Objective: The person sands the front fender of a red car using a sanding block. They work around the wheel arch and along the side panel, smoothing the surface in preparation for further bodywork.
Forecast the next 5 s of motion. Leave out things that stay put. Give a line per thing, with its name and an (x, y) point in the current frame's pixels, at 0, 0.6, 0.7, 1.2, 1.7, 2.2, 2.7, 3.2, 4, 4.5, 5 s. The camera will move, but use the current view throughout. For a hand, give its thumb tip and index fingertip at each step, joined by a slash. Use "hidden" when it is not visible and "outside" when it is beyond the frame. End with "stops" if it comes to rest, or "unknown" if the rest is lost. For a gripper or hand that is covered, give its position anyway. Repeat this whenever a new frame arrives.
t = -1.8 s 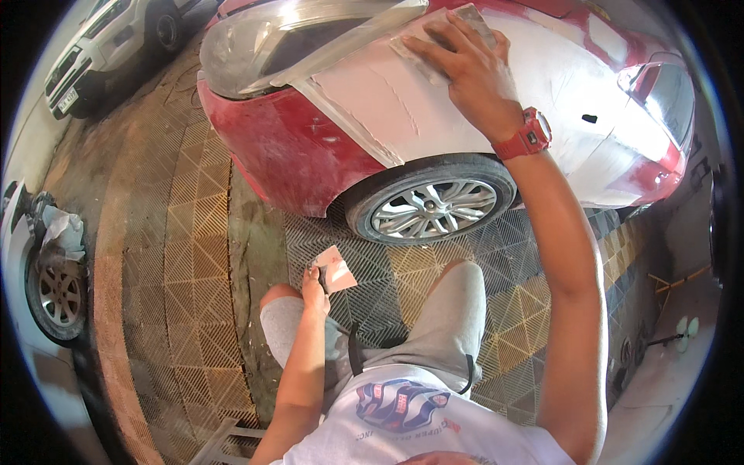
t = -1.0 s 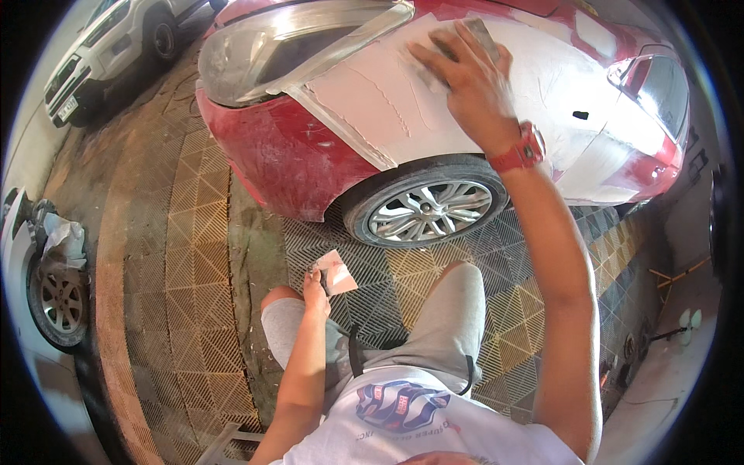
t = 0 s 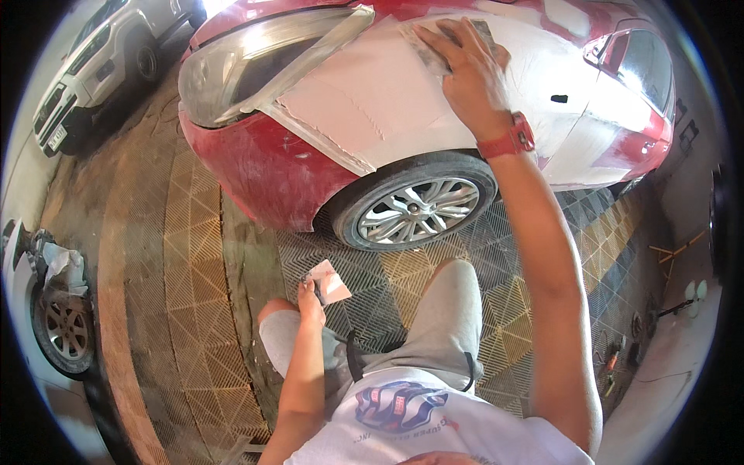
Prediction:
grey metal filler spreader: (449, 44) (454, 118) (460, 133) (437, 24) (457, 139) (487, 34) (478, 135) (467, 26) (503, 40) (495, 123) (491, 41)
right hand: (457, 64)/(420, 29) (460, 140)/(426, 109) (467, 156)/(432, 126) (446, 40)/(411, 10) (467, 158)/(431, 131) (493, 54)/(467, 14) (481, 157)/(457, 124) (477, 43)/(453, 18) (508, 56)/(485, 18) (497, 136)/(478, 104) (498, 57)/(480, 29)

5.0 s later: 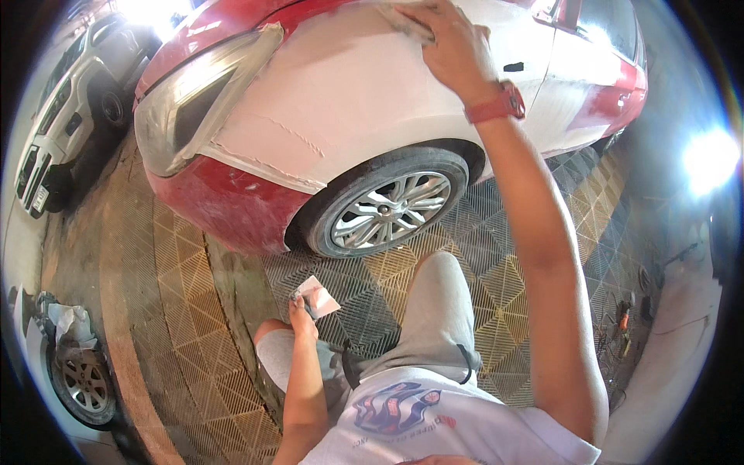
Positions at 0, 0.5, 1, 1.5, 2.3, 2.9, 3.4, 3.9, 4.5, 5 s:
grey metal filler spreader: (418, 21) (432, 158) (381, 289) (392, 249) (475, 32) (464, 14) (456, 127) (456, 15) (474, 85) (451, 52)
spreader coated in pink filler: (315, 298) (312, 275) (326, 276) (333, 268) (307, 298) stops
left hand: (298, 295)/(295, 290) (292, 281)/(288, 275) (305, 279)/(308, 267) (307, 270)/(309, 257) (288, 297)/(292, 290) stops
right hand: (429, 36)/(403, 10) (440, 184)/(412, 151) (397, 304)/(361, 305) (400, 269)/(370, 256) (479, 47)/(455, 12) (466, 20)/outside (460, 140)/(440, 108) (464, 28)/(443, 3) (469, 101)/(453, 66) (460, 67)/(435, 37)

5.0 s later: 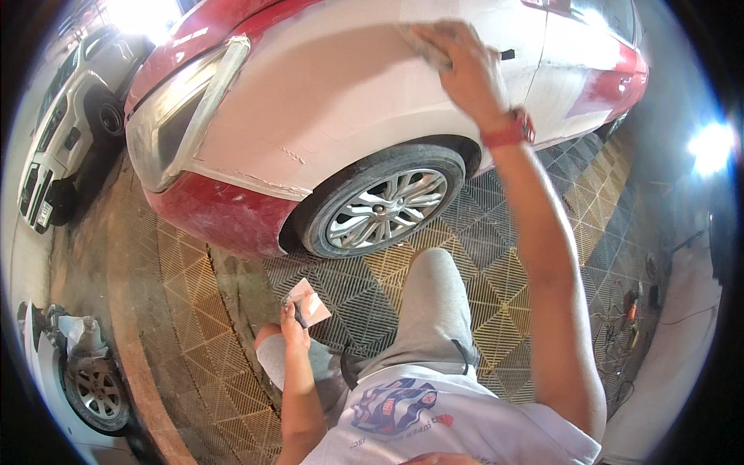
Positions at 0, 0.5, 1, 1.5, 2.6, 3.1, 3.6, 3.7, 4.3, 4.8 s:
grey metal filler spreader: (435, 44) (436, 148) (366, 291) (369, 260) (259, 131) (259, 122) (254, 129) (260, 131) (251, 133) (249, 124)
spreader coated in pink filler: (307, 302) (306, 292) (330, 276) (312, 281) (316, 286) stops
left hand: (290, 301)/(290, 296) (288, 294)/(291, 285) (308, 278)/(310, 264) (288, 280)/(295, 264) (298, 289)/(302, 283) stops
right hand: (446, 60)/(416, 30) (441, 174)/(417, 137) (381, 307)/(348, 309) (383, 275)/(350, 270) (282, 142)/(226, 144) (283, 138)/(228, 140) (274, 145)/(223, 147) (279, 147)/(229, 147) (269, 151)/(219, 148) (269, 135)/(216, 138)

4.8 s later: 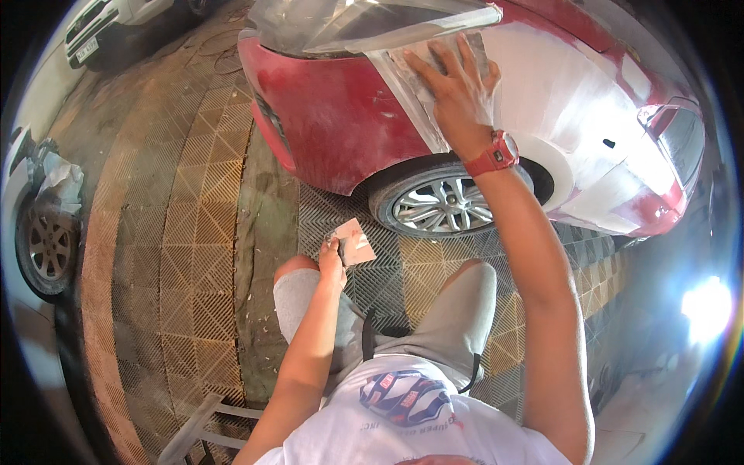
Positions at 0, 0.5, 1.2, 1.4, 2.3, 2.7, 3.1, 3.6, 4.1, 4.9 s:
grey metal filler spreader: (443, 65) (466, 118) (444, 75) (448, 83) (441, 70) (465, 111) (481, 151) (489, 58) (496, 114) (485, 55)
right hand: (449, 85)/(406, 53) (470, 138)/(431, 111) (444, 98)/(405, 66) (452, 101)/(410, 68) (447, 90)/(403, 62) (467, 133)/(429, 106) (487, 175)/(454, 147) (497, 82)/(459, 41) (504, 138)/(469, 104) (493, 77)/(455, 36)

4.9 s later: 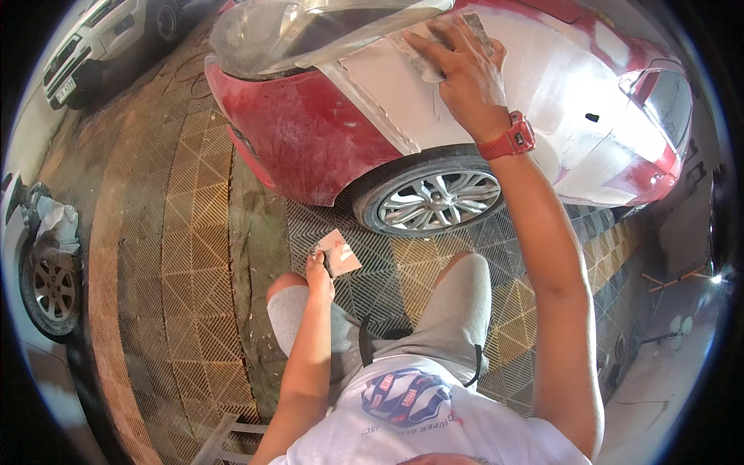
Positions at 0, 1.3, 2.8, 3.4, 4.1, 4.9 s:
grey metal filler spreader: (444, 46) (495, 57) (508, 133) (532, 60) (537, 46) (549, 129)
right hand: (456, 68)/(409, 32) (498, 71)/(467, 36) (511, 152)/(487, 119) (528, 74)/(513, 41) (535, 57)/(526, 27) (544, 142)/(536, 104)

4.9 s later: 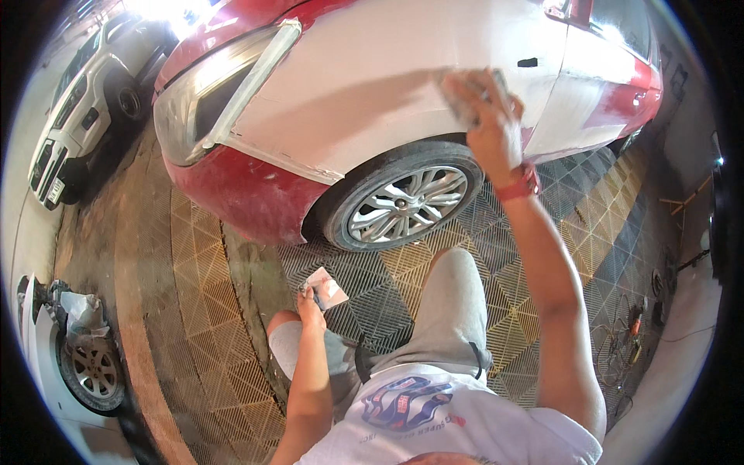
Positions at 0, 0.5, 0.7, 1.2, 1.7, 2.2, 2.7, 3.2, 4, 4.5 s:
grey metal filler spreader: (474, 98) (457, 22) (460, 80) (471, 44) (448, 68) (507, 66) (489, 53) (476, 170) (493, 114) (500, 48)
spreader coated in pink filler: (323, 288) (320, 292) (323, 292) (323, 291) (321, 294) (323, 290) (322, 293) (339, 257) (321, 279) (332, 297)
left hand: (308, 285)/(308, 280) (304, 289)/(302, 286) (307, 288)/(304, 288) (308, 287)/(306, 283) (306, 289)/(306, 285) (309, 286)/(304, 280) (309, 289)/(306, 285) (316, 258)/(312, 251) (302, 275)/(307, 267) (317, 293)/(319, 287)
right hand: (476, 114)/(446, 78) (456, 23)/(439, 1) (465, 98)/(435, 65) (474, 59)/(450, 24) (454, 85)/(421, 54) (510, 82)/(496, 47) (492, 66)/(476, 38) (474, 190)/(462, 157) (502, 133)/(486, 97) (510, 56)/(484, 28)

